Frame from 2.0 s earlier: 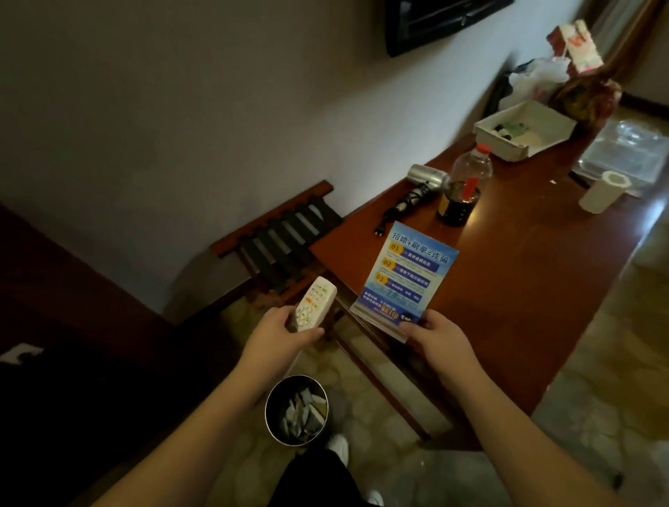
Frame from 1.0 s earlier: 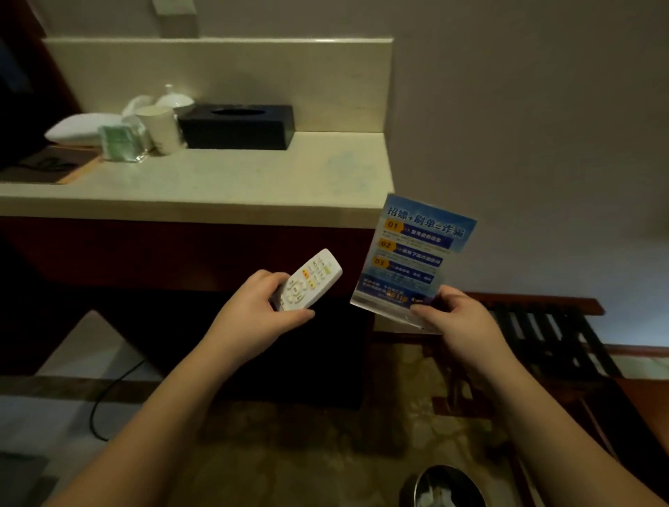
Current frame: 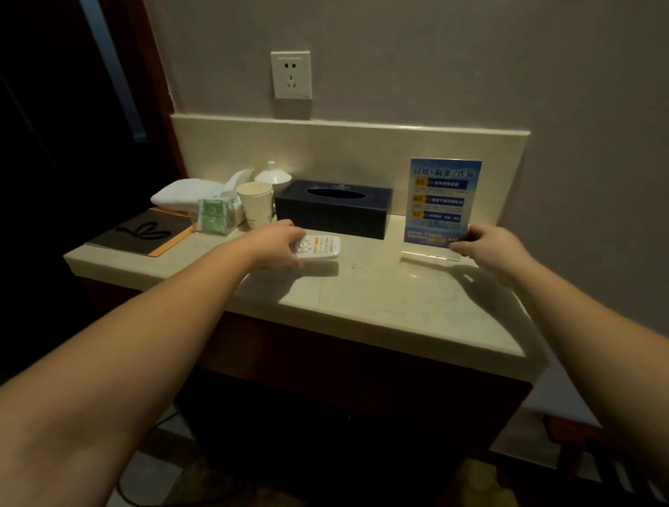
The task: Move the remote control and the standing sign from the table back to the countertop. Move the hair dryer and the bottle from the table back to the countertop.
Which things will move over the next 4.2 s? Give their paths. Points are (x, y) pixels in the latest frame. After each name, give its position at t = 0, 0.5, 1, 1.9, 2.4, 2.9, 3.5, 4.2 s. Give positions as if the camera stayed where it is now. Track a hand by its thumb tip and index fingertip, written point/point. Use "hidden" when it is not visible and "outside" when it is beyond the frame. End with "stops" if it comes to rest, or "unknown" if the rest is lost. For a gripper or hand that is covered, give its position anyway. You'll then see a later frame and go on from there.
white remote control: (305, 247) (304, 241) (304, 238) (303, 224) stops
blue standing sign: (441, 207) (425, 194) (420, 188) stops
left hand: (306, 262)/(307, 238) (307, 244)/(309, 221) (307, 236)/(307, 221) (308, 237)/(309, 224) (320, 335)/(327, 326) outside/(444, 493) outside unknown
right hand: (449, 244)/(446, 235) (433, 221)/(433, 217) (427, 214)/(429, 212) (440, 214)/(442, 213) (422, 347)/(420, 341) outside outside unknown

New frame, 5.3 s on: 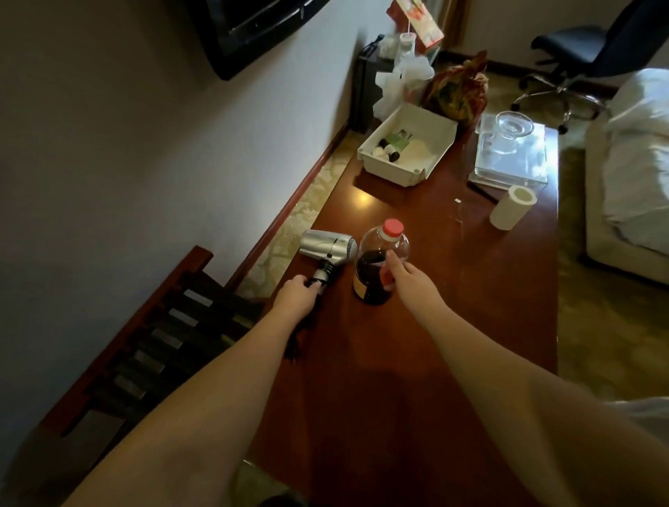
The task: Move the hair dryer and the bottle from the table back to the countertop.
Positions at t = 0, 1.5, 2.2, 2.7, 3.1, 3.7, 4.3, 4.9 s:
silver hair dryer: (323, 267) (295, 424) outside hidden hidden hidden hidden hidden
red-capped bottle of dark liquid: (378, 264) (417, 441) outside hidden hidden hidden hidden hidden
left hand: (318, 279)/(304, 276) outside outside unknown
right hand: (390, 250)/(377, 270) (441, 466)/(425, 468) outside unknown

